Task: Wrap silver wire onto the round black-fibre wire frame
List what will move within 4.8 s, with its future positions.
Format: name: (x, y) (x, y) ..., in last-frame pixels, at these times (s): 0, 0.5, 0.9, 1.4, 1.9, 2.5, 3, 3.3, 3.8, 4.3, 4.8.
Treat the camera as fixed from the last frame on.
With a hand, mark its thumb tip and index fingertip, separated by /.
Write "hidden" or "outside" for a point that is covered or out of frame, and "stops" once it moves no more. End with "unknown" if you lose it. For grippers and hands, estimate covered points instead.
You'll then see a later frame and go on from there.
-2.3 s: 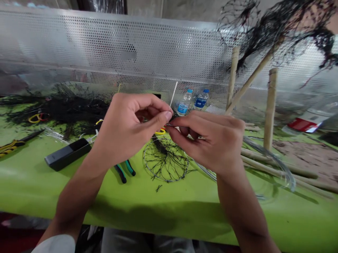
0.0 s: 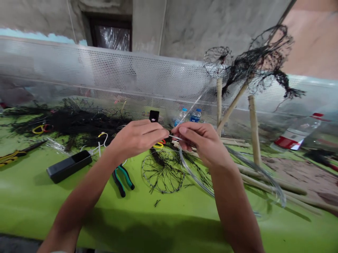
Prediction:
thin silver wire length: (171, 136) (172, 145) (169, 145) (171, 150) (171, 148) (170, 149) (169, 146) (172, 146) (171, 146) (191, 144) (237, 120)
left hand: (163, 135)/(166, 137) (165, 142)/(166, 146) (163, 142)/(161, 146) (160, 145)/(169, 146) (159, 147)/(162, 150) (160, 148)/(164, 147) (164, 146)/(161, 149) (164, 143)/(162, 148) (164, 142)/(161, 147) (183, 140)/(177, 145) (225, 118)/(211, 120)
right hand: (175, 130)/(171, 134) (173, 143)/(175, 149) (166, 149)/(176, 151) (174, 152)/(177, 155) unknown

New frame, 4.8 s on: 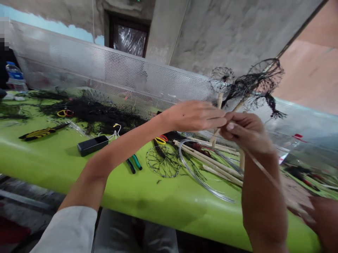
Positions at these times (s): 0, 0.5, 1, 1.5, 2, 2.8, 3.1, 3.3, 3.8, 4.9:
thin silver wire length: (224, 123) (162, 164) (164, 168) (169, 169) (172, 160) (155, 183) (150, 191) (150, 193) (140, 201) (169, 156)
left hand: (217, 121)/(210, 122) (160, 162)/(157, 163) (159, 167)/(156, 169) (159, 167)/(157, 171) (164, 157)/(165, 160) (144, 133)/(141, 129) (143, 140)/(141, 137) (144, 136)/(143, 137) (143, 133)/(143, 135) (149, 105)/(149, 107)
right hand: (225, 123)/(217, 128) (161, 167)/(162, 167) (164, 170)/(166, 169) (169, 169)/(171, 168) (177, 161)/(177, 163) (157, 186)/(155, 183) (154, 188)/(154, 187) (152, 192)/(156, 191) (156, 197)/(161, 191) (211, 124)/(212, 122)

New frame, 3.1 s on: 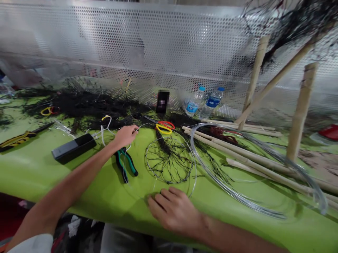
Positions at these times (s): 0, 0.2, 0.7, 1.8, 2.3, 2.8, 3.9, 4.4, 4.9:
thin silver wire length: (149, 204) (148, 209) (135, 219) (166, 169) (158, 166) (164, 180) (160, 175) (160, 182) (165, 200)
left hand: (140, 132)/(139, 129) (140, 128)/(139, 129) (136, 125)/(137, 127) (117, 79)/(119, 82) (131, 86)/(133, 89) (142, 70)/(149, 74) (110, 55)/(115, 63) (110, 56)/(113, 65) (148, 142)/(151, 135)
right hand: (152, 203)/(152, 201) (148, 210)/(155, 207) (155, 218)/(162, 206) (253, 96)/(256, 91) (244, 97)/(235, 101) (258, 79)/(244, 85) (250, 77)/(233, 79) (244, 77)/(235, 86) (191, 126)/(192, 131)

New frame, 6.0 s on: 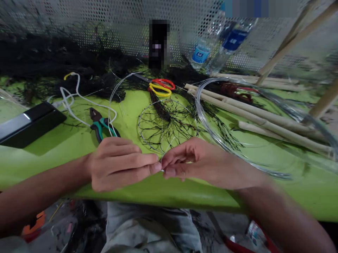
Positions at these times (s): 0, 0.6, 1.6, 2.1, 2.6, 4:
thin silver wire length: (162, 169) (159, 166) (158, 166) (160, 181) hidden hidden
left hand: (151, 167)/(156, 169) (147, 165)/(153, 163) (149, 164)/(147, 163) (148, 182)/(149, 174) unknown
right hand: (163, 173)/(160, 177) (165, 166)/(158, 167) (154, 173)/(159, 167) (165, 183)/(159, 190) unknown

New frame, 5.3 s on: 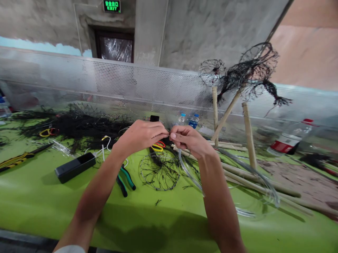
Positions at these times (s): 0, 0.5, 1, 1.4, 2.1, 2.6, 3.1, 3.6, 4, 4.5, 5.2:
thin silver wire length: (170, 136) (166, 134) (215, 100) (236, 111) (218, 98) (180, 116) (205, 156) (203, 160) (187, 137) (187, 144) (186, 146)
left hand: (166, 135)/(165, 136) (163, 135)/(164, 135) (143, 131)/(173, 121) (167, 185)/(166, 166) (156, 152)/(157, 146) (184, 121)/(181, 128) (201, 161)/(198, 163) (182, 163)/(182, 162) (179, 141)/(187, 134) (174, 146)/(185, 139) (177, 148)/(183, 146)
right hand: (169, 134)/(172, 140) (165, 136)/(168, 140) (220, 111)/(214, 113) (231, 85)/(227, 93) (221, 69)/(215, 81) (181, 108)/(182, 109) (208, 158)/(204, 161) (220, 161)/(225, 151) (189, 145)/(187, 142) (189, 147)/(187, 144) (187, 147)/(188, 151)

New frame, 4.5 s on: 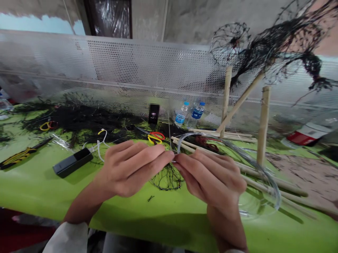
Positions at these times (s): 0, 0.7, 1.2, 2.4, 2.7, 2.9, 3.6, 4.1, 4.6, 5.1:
thin silver wire length: (173, 159) (173, 160) (170, 152) (162, 150) (161, 152) (163, 147) (169, 149) (168, 148) (166, 156) (161, 155)
left hand: (158, 161)/(170, 154) (162, 162)/(169, 159) (160, 158)/(169, 155) (164, 151)/(160, 154) (163, 148)/(163, 145) (161, 145)/(169, 140) (165, 150)/(166, 148) (159, 145)/(168, 149) (163, 156)/(167, 154) (163, 160)/(162, 156)
right hand: (176, 161)/(173, 159) (174, 161)/(174, 166) (172, 155)/(172, 160) (169, 157)/(166, 158) (166, 156)/(163, 158) (170, 152)/(167, 155) (175, 151)/(173, 153) (171, 151)/(170, 155) (170, 155)/(171, 161) (166, 156)/(163, 160)

